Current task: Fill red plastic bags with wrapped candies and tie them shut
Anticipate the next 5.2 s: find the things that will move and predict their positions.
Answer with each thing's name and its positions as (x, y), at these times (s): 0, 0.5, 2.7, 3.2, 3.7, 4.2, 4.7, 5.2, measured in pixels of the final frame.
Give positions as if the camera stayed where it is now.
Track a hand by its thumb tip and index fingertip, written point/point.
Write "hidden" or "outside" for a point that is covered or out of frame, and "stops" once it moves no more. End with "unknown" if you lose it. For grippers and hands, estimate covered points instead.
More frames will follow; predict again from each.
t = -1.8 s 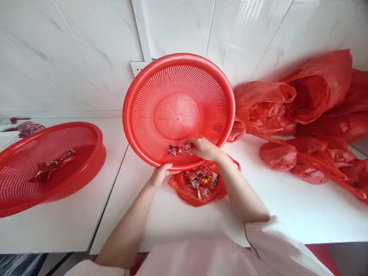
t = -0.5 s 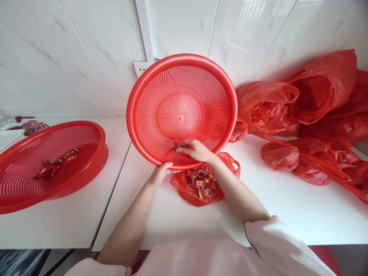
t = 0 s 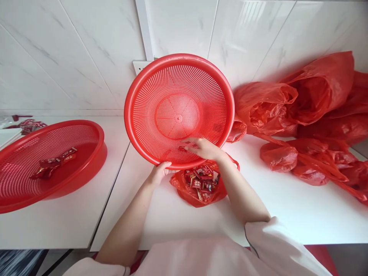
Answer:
red plastic colander basket: (179, 113) (170, 111) (13, 200) (24, 181) stops
red plastic bag full of candies: (201, 185) (201, 185) (201, 185) (201, 185) (205, 182) (203, 180) (193, 188) (175, 167)
right hand: (188, 148)/(181, 145) (203, 156)/(194, 157) (60, 202)/(68, 182) unknown

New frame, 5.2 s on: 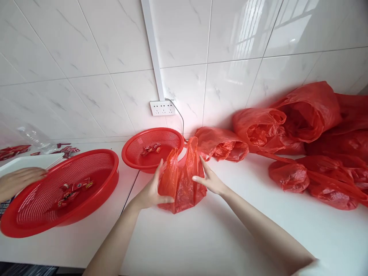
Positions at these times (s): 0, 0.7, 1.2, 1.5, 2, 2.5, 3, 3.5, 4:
red plastic bag full of candies: (183, 181) (182, 170) (194, 194) (194, 202) (175, 198) (185, 198) (188, 198) (181, 200) (176, 209)
left hand: (174, 200)/(164, 161) (163, 146)/(171, 152) (193, 172)/(192, 177) (185, 165)/(192, 182) (173, 157)/(186, 160) (177, 160)/(186, 166) (179, 161)/(185, 165) (180, 162)/(188, 174) (184, 173)/(191, 169)
right hand: (194, 177)/(199, 155) (205, 146)/(194, 149) (188, 172)/(184, 170) (196, 168)/(185, 160) (194, 182)/(195, 179) (193, 178)/(188, 169) outside/(175, 270) (175, 225)/(182, 229) (189, 167)/(184, 160)

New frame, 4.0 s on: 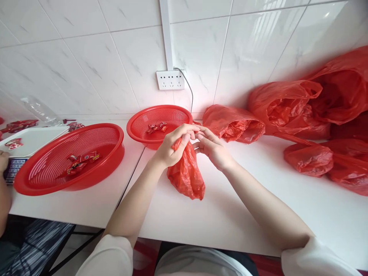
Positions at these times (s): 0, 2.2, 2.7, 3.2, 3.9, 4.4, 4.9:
red plastic bag full of candies: (186, 170) (345, 187) outside outside stops
thin red plastic bag: hidden hidden hidden hidden (209, 139) (199, 134) (198, 145)
left hand: (195, 136)/(203, 134) (172, 137)/(172, 137) (174, 140)/(173, 138) (173, 141)/(172, 140) (207, 138)/(209, 128) (175, 128)/(172, 134) (191, 133)/(189, 140)
right hand: (199, 134)/(193, 128) outside/(355, 185) (340, 173)/(332, 172) (230, 129)/(231, 129) (227, 126)/(227, 125) (229, 139)/(225, 136) (204, 151)/(196, 155)

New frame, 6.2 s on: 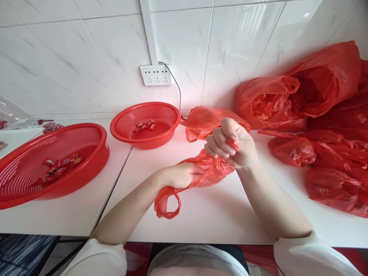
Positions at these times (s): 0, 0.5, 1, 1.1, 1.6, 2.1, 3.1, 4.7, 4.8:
red plastic colander basket: (145, 125) (145, 125) (145, 125) (145, 125) (145, 125) (145, 125) (143, 119) hidden (164, 96)
thin red plastic bag: (198, 172) (189, 162) (193, 159) (193, 162) (193, 172) (184, 164) (178, 160) stops
bunch of wrapped candies: (145, 126) (145, 126) (145, 126) (145, 126) (145, 126) (145, 126) (145, 126) (179, 134) (179, 135)
right hand: (221, 144)/(235, 144) (204, 150)/(210, 158) (207, 157)/(208, 155) (209, 160)/(211, 160) (206, 175)/(190, 160) (203, 164)/(196, 155) (203, 156)/(197, 150) (187, 143)/(176, 138) (187, 141)/(176, 134)

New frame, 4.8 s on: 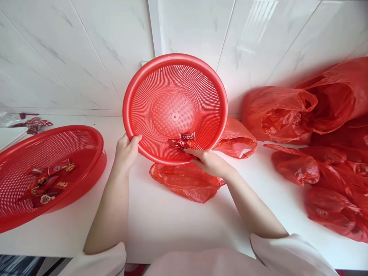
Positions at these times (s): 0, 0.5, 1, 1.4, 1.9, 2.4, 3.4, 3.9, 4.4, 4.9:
red plastic colander basket: (175, 110) (175, 110) (181, 114) (175, 111) (184, 111) (176, 110) (169, 107) (187, 111) (178, 113) (187, 114)
bunch of wrapped candies: (182, 142) (181, 141) (185, 146) (183, 143) (187, 143) (183, 143) (179, 138) (189, 144) (184, 148) (185, 150)
right hand: (196, 159)/(184, 151) (191, 159)/(183, 149) (189, 167)/(182, 163) (193, 158)/(190, 164) (184, 173)/(180, 154) (190, 166)/(184, 159) (199, 159)/(191, 154) (193, 157)/(191, 149) (197, 158)/(188, 157) (192, 157)/(186, 153)

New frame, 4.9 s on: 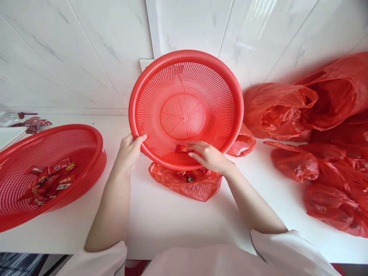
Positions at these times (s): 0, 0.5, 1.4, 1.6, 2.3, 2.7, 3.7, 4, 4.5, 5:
red plastic colander basket: (46, 173) (46, 173) (46, 173) (46, 173) (46, 173) (17, 183) (149, 130) stops
red plastic colander basket: (186, 111) (177, 108) (181, 111) (171, 108) (179, 95) (231, 52) outside outside (33, 179) (10, 186)
bunch of wrapped candies: (185, 148) (189, 150) (187, 161) (191, 154) (190, 175) (190, 175) (190, 175) (190, 175) (190, 175) hidden
left hand: (147, 135)/(150, 134) (141, 133)/(144, 132) (144, 135)/(146, 133) (137, 133)/(139, 132) (110, 128)/(122, 125) (107, 148)/(102, 150) (168, 149)/(171, 141) (169, 151)/(173, 141) (170, 151)/(172, 142) (172, 158)/(166, 161)
right hand: (191, 155)/(185, 151) (189, 160)/(184, 153) (190, 166)/(184, 158) (196, 156)/(188, 157) (212, 144)/(225, 129) (249, 129)/(276, 115) (101, 228)/(105, 187) (51, 256)/(66, 209) (94, 195)/(80, 179) (170, 169)/(162, 157)

